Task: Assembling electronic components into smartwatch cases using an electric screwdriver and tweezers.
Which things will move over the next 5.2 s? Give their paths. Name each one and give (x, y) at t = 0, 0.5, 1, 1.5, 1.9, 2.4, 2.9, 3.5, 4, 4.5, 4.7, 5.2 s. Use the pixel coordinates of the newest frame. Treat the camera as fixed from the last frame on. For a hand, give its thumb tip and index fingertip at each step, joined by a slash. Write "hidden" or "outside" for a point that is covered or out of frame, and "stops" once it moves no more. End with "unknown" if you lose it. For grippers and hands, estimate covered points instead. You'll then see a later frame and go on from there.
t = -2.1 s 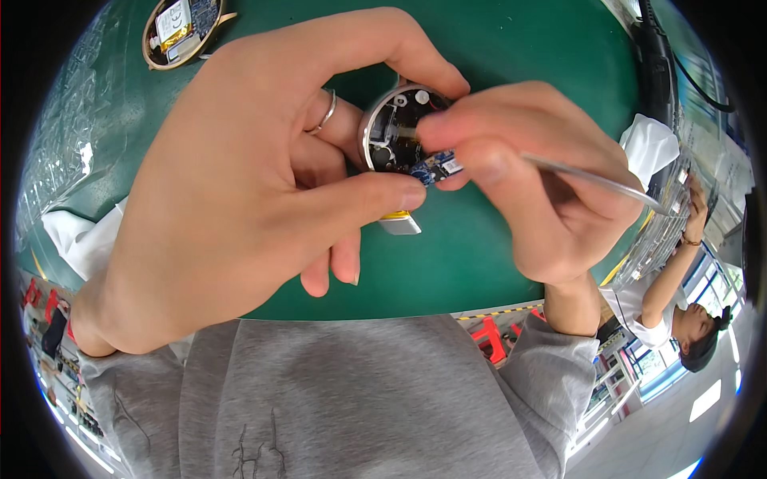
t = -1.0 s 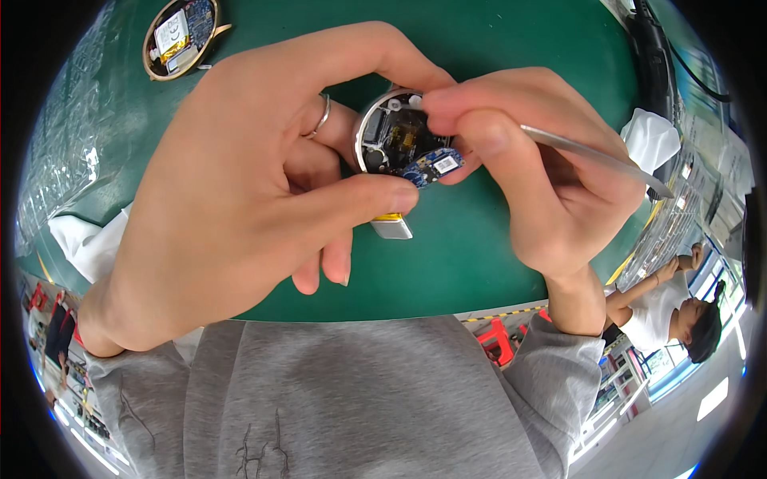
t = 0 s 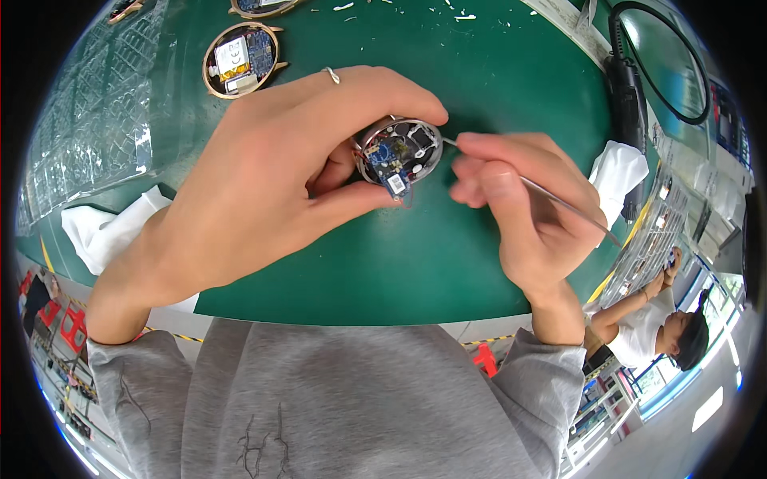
silver smartwatch case with blue circuit board: (400, 152) (393, 150) (384, 169) (381, 187) (383, 191) (386, 192) (389, 195) (388, 190) (382, 182) (388, 187) (388, 194) (378, 197)
thin metal tweezer tool: (537, 188) (553, 157) (508, 192) (494, 212) (488, 216) (484, 222) (481, 224) (465, 233) (459, 236) (480, 224) (481, 230) (473, 229)
left hand: (372, 187)/(433, 113) (355, 190)/(401, 110) (364, 200)/(399, 122) (355, 208)/(386, 128) (355, 210)/(389, 133) (353, 210)/(391, 133) (350, 206)/(390, 133) (359, 205)/(403, 131) (360, 198)/(383, 121) (361, 206)/(388, 125) (363, 207)/(391, 128) (359, 212)/(387, 134)
right hand: (486, 166)/(477, 134) (526, 164)/(526, 86) (468, 174)/(459, 151) (452, 189)/(453, 162) (445, 194)/(442, 165) (440, 191)/(442, 167) (441, 185)/(450, 168) (432, 192)/(439, 175) (423, 198)/(428, 177) (436, 198)/(448, 176) (434, 197)/(442, 176) (427, 199)/(432, 175)

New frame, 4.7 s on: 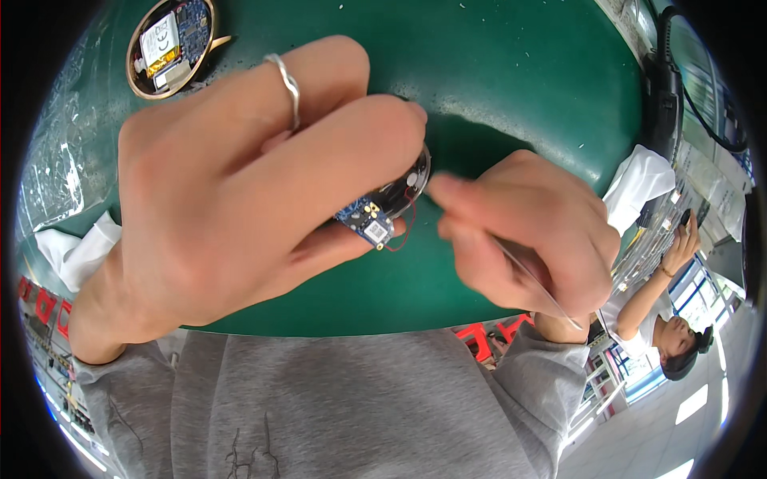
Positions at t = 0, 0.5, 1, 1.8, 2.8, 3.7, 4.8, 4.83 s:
silver smartwatch case with blue circuit board: (386, 195) (373, 200) (381, 203) (387, 183) (373, 181) (376, 174) stops
thin metal tweezer tool: (503, 249) (495, 250) (500, 245) (516, 229) (529, 215) (538, 229) (528, 208) (529, 208)
left hand: (353, 206)/(392, 109) (349, 212)/(388, 119) (350, 203)/(393, 120) (346, 176)/(389, 120) (339, 185)/(386, 126) (357, 187)/(407, 126) (364, 187)/(413, 125) (363, 187)/(413, 124)
right hand: (445, 198)/(460, 176) (436, 204)/(447, 176) (448, 204)/(460, 177) (457, 209)/(486, 166) (465, 200)/(478, 163) (476, 212)/(487, 172) (473, 208)/(492, 155) (474, 210)/(491, 157)

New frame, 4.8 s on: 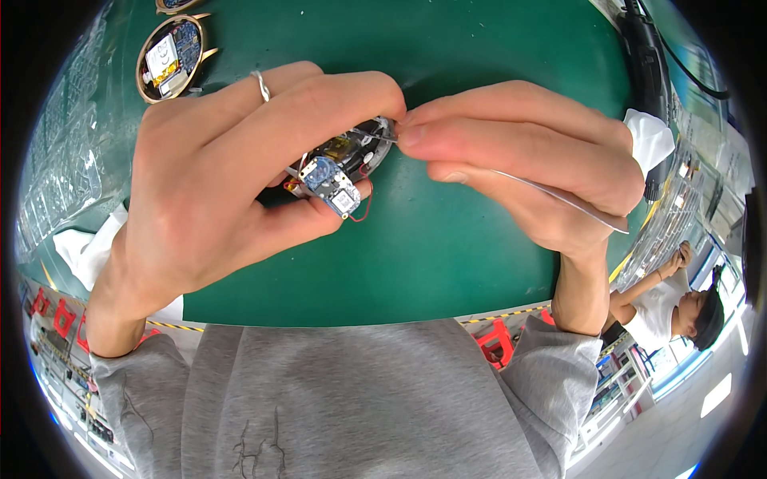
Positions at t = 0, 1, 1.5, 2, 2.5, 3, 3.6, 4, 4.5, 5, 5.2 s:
silver smartwatch case with blue circuit board: (344, 154) (349, 153) (362, 155) (365, 159) (369, 160) (358, 165) (365, 165) stops
thin metal tweezer tool: (503, 174) (521, 173) (519, 176) (520, 180) (517, 187) (506, 153) (528, 149) (523, 169) (525, 158) (533, 154) (537, 149)
left hand: (336, 176)/(368, 103) (353, 185)/(370, 95) (368, 191)/(381, 91) (361, 207)/(373, 94) (362, 190)/(360, 113) (365, 185)/(348, 122) (364, 183)/(359, 124) (363, 177)/(359, 125) (361, 184)/(342, 129) (369, 186)/(354, 128) (367, 183)/(356, 127)
right hand: (448, 185)/(445, 119) (449, 172)/(445, 137) (453, 167)/(440, 136) (451, 153)/(442, 132) (437, 152)/(424, 129) (438, 124)/(416, 108) (444, 123)/(425, 112) (445, 123)/(427, 120) (442, 124)/(426, 115) (445, 123)/(430, 108) (440, 120)/(430, 109)

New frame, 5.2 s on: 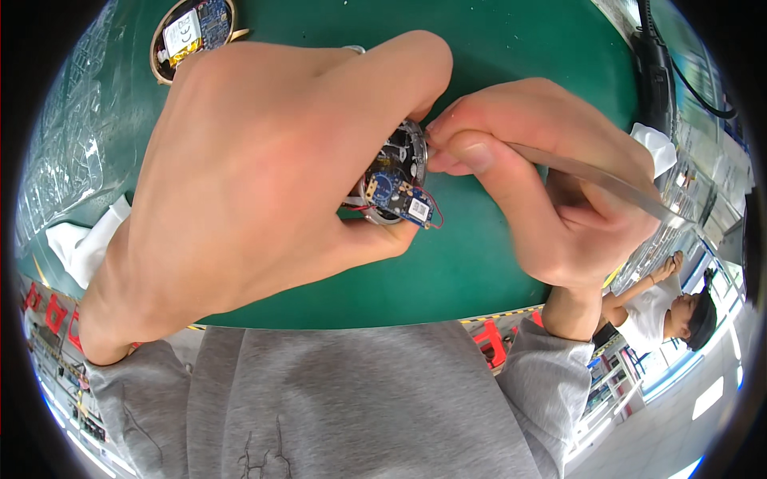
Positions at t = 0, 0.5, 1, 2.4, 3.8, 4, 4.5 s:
silver smartwatch case with blue circuit board: (395, 171) (393, 175) (380, 181) (394, 171) (386, 134) (391, 135) (421, 153)
thin metal tweezer tool: (561, 163) (560, 161) (556, 172) (583, 169) (542, 110) (569, 139) (585, 180)
left hand: (389, 185)/(388, 128) (396, 188)/(402, 134) (387, 193)/(389, 134) (398, 186)/(425, 123) (364, 161)/(425, 103) (364, 158)/(430, 103) (390, 162)/(469, 110)
right hand: (469, 128)/(462, 117) (463, 135)/(458, 120) (451, 149)/(451, 132) (484, 144)/(491, 130) (450, 120)/(452, 106) (461, 109)/(465, 97) (484, 146)/(484, 136)

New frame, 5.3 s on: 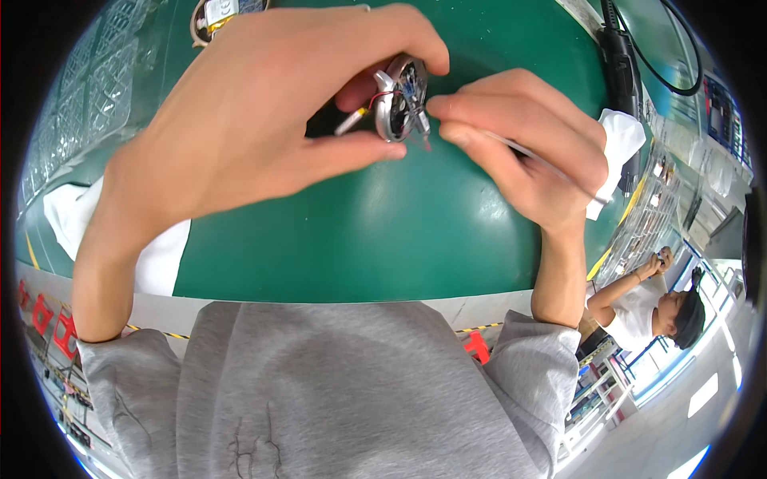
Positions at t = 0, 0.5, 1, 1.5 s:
silver smartwatch case with blue circuit board: (400, 99) (381, 141) (377, 153) (374, 144)
thin metal tweezer tool: (515, 146) (501, 160) (491, 184) (481, 207)
left hand: (373, 150)/(437, 62) (359, 141)/(390, 82) (407, 148)/(367, 88) (400, 152)/(375, 78)
right hand: (445, 127)/(451, 104) (436, 140)/(440, 113) (424, 169)/(429, 140) (417, 169)/(424, 140)

